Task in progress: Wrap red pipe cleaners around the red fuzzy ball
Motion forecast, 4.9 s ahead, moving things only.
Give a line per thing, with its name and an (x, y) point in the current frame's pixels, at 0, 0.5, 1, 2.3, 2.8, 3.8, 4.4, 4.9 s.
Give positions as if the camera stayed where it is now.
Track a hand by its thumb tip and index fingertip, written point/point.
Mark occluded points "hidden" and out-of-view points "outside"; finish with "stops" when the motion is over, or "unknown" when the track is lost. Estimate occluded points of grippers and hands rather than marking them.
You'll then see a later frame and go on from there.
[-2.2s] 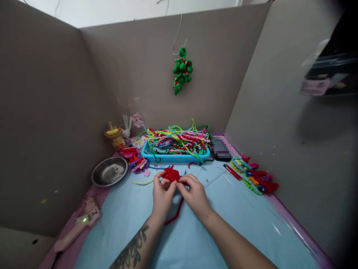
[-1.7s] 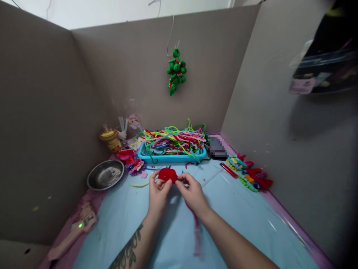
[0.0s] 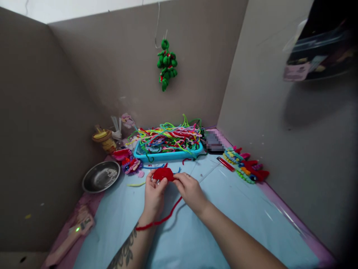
red pipe cleaner: (170, 214) (171, 217) (183, 215) (179, 208) (180, 207) (171, 203) (179, 212) (181, 214)

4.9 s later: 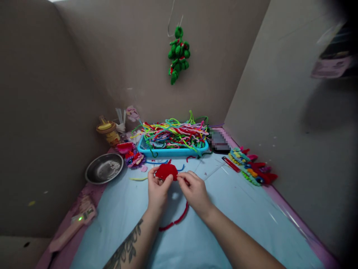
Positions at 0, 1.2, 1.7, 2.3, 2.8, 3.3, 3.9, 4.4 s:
red fuzzy ball: (167, 172) (172, 169) (175, 170) (174, 168) (179, 173) (178, 174) (171, 168) (168, 168)
red pipe cleaner: (186, 211) (185, 210) (183, 206) (181, 205) (185, 205) (186, 208) (182, 200) (193, 207)
left hand: (171, 175)/(159, 168) (173, 174)/(162, 165) (176, 176)/(159, 162) (174, 175)/(162, 163) (174, 176)/(169, 167) (175, 177)/(170, 168) (171, 174)/(172, 169) (167, 171)/(168, 168)
right hand: (180, 178)/(176, 179) (179, 181)/(175, 184) (180, 178)/(177, 181) (181, 177)/(180, 180) (184, 169)/(183, 163) (183, 169)/(181, 165) (184, 171)/(183, 166) (182, 174)/(181, 181)

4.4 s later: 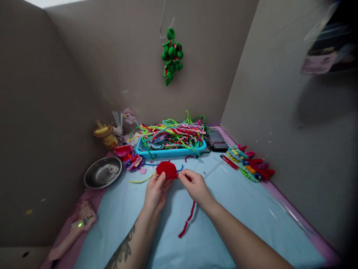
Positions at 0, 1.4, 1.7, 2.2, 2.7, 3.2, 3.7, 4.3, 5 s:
red fuzzy ball: (166, 170) (159, 168) (162, 169) (165, 169) (170, 170) (165, 168) (167, 169) stops
red pipe cleaner: (193, 207) (188, 160) (189, 156) (189, 157) (188, 159) (183, 157) (183, 164) (177, 203) (191, 200)
left hand: (166, 172)/(166, 169) (158, 170)/(159, 165) (162, 171)/(162, 166) (165, 172)/(164, 166) (167, 174)/(168, 168) (166, 173)/(165, 167) (170, 175)/(169, 170) stops
right hand: (180, 175)/(180, 182) (183, 175)/(181, 175) (189, 167)/(190, 167) unknown

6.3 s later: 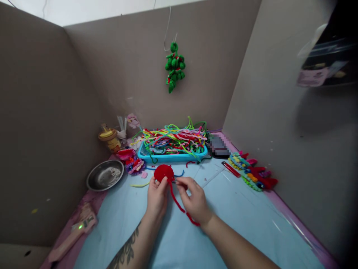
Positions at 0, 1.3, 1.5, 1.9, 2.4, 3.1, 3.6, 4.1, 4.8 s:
red fuzzy ball: (164, 174) (179, 185) (178, 186) (180, 184) (177, 182) (179, 186) (177, 179) (173, 178) (173, 177)
red pipe cleaner: (180, 208) (174, 196) (174, 192) (189, 176) (184, 174) (175, 172) (159, 196) (157, 199) (186, 212)
left hand: (167, 178)/(163, 174) (183, 188)/(179, 181) (181, 188)/(179, 182) (180, 188)/(181, 184) (180, 189)/(181, 186) (180, 187)/(179, 182) (172, 181)/(170, 186) (170, 182)/(170, 185) (179, 188)/(176, 179)
right hand: (181, 187)/(175, 181) (182, 182)/(176, 182) (184, 181)/(178, 182) (188, 176)/(184, 180) (185, 177)/(184, 181) (186, 185)/(186, 190) (175, 196)/(167, 199) (172, 197)/(167, 202) (180, 179)/(179, 169)

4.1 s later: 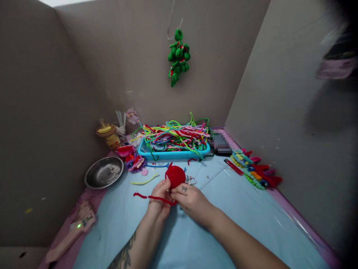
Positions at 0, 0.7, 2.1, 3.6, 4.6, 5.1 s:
red fuzzy ball: (176, 176) (176, 174) (169, 170) (173, 174) (162, 173) (161, 172)
red pipe cleaner: (159, 198) (191, 211) (192, 205) (198, 204) (189, 187) (186, 176)
left hand: (172, 180)/(172, 183) (183, 186)/(179, 177) (169, 175)/(167, 172) (172, 176)/(171, 173) (163, 174)/(162, 171) (162, 173)/(162, 170)
right hand: (175, 196)/(170, 201) (184, 177)/(182, 167) (182, 180)/(182, 180) (181, 181)/(180, 183) (184, 182)/(179, 180) (188, 181)/(189, 184)

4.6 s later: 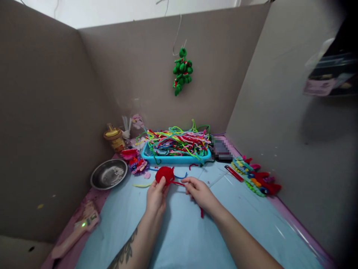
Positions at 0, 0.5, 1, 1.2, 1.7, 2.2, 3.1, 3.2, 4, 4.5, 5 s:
red fuzzy ball: (164, 176) (163, 175) (169, 177) (170, 175) (171, 177) (175, 178) (170, 176) (171, 176) (177, 180) stops
red pipe cleaner: (190, 191) (187, 180) (187, 173) (188, 171) (188, 169) (188, 168) (187, 174) (188, 172) (186, 173) (186, 174) (183, 184)
left hand: (166, 177)/(165, 174) (165, 176)/(164, 173) (170, 179)/(170, 174) (172, 180)/(171, 176) (172, 182)/(173, 181) (176, 181)/(175, 181) (174, 184)/(172, 180) (174, 184)/(172, 181) (178, 184)/(176, 181) (176, 182)/(174, 180) (177, 182)/(176, 182)
right hand: (185, 185)/(181, 183) (189, 184)/(190, 187) (188, 177)/(191, 178) (189, 177)/(192, 177) (188, 178)/(191, 178) (188, 179)/(191, 180) (185, 183)/(190, 186) (186, 183)/(190, 184) (184, 184)/(186, 183) (189, 177)/(190, 181) (186, 182)/(186, 185)

